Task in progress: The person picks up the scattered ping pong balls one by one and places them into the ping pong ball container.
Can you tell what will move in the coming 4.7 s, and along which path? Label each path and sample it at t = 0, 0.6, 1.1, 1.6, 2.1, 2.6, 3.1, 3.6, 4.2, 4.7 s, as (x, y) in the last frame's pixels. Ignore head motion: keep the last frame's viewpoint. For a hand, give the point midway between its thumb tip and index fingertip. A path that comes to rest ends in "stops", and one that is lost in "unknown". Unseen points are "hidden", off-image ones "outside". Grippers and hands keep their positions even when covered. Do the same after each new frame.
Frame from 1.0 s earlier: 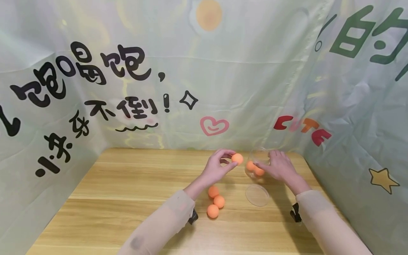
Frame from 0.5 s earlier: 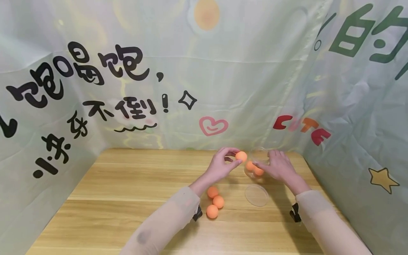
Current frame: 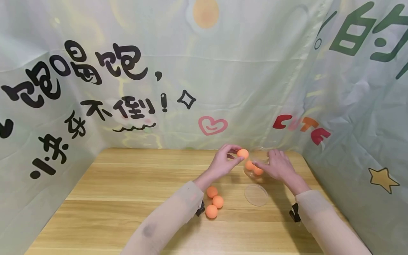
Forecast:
orange ping pong ball: (243, 154) (249, 151) (250, 149) (252, 147) (256, 150) (257, 161) stops
left hand: (247, 154) (253, 151) (254, 148) (257, 146) (259, 148) (256, 148) (255, 149) (254, 156) (241, 168) (229, 182)

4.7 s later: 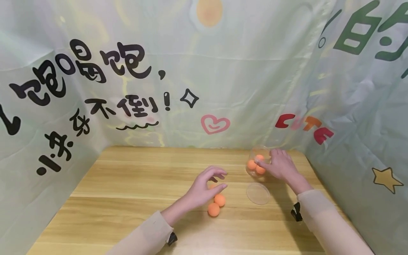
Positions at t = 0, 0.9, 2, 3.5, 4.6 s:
orange ping pong ball: (214, 210) (214, 210) (214, 210) (216, 212) (231, 204)
left hand: (231, 181) (221, 203) (221, 213) (223, 216) (237, 207)

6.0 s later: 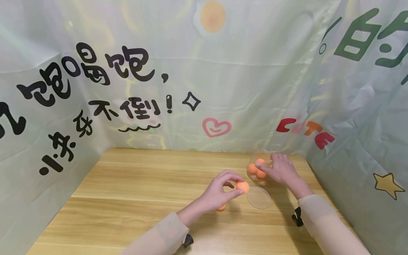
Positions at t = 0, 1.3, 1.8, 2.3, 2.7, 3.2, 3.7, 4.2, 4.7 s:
orange ping pong ball: (243, 187) (250, 171) (250, 167) (250, 164) (252, 161) (255, 156) (258, 152) (259, 152) (256, 168)
left hand: (248, 188) (255, 170) (256, 166) (255, 162) (257, 159) (259, 153) (261, 149) (263, 150) (263, 152)

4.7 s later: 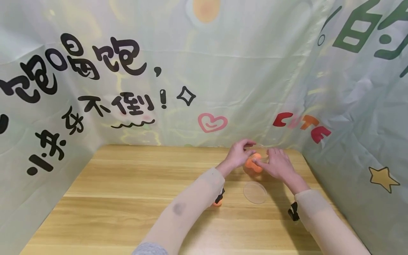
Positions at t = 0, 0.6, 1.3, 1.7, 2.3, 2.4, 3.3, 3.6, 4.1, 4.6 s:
left hand: (260, 147) (257, 149) (247, 155) (236, 159) (224, 168) (222, 170) (216, 183) (217, 186) (218, 189) (217, 191)

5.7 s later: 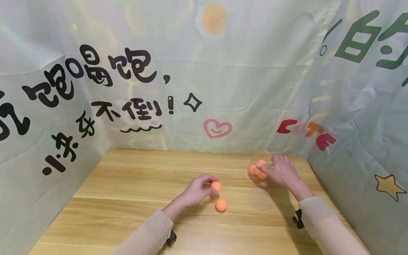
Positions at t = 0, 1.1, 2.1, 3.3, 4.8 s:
orange ping pong ball: (216, 187) (227, 172) (242, 163) (256, 153) (261, 153)
left hand: (221, 187) (232, 171) (247, 162) (261, 152) (266, 152)

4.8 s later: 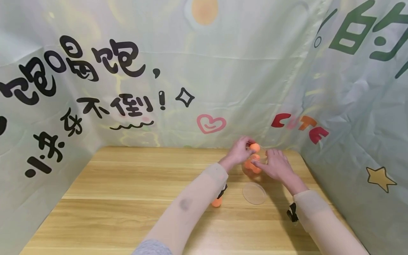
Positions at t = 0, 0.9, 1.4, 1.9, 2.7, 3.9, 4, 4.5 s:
left hand: (260, 147) (254, 148) (252, 147) (246, 150) (231, 166) (224, 192) (225, 195) (225, 202)

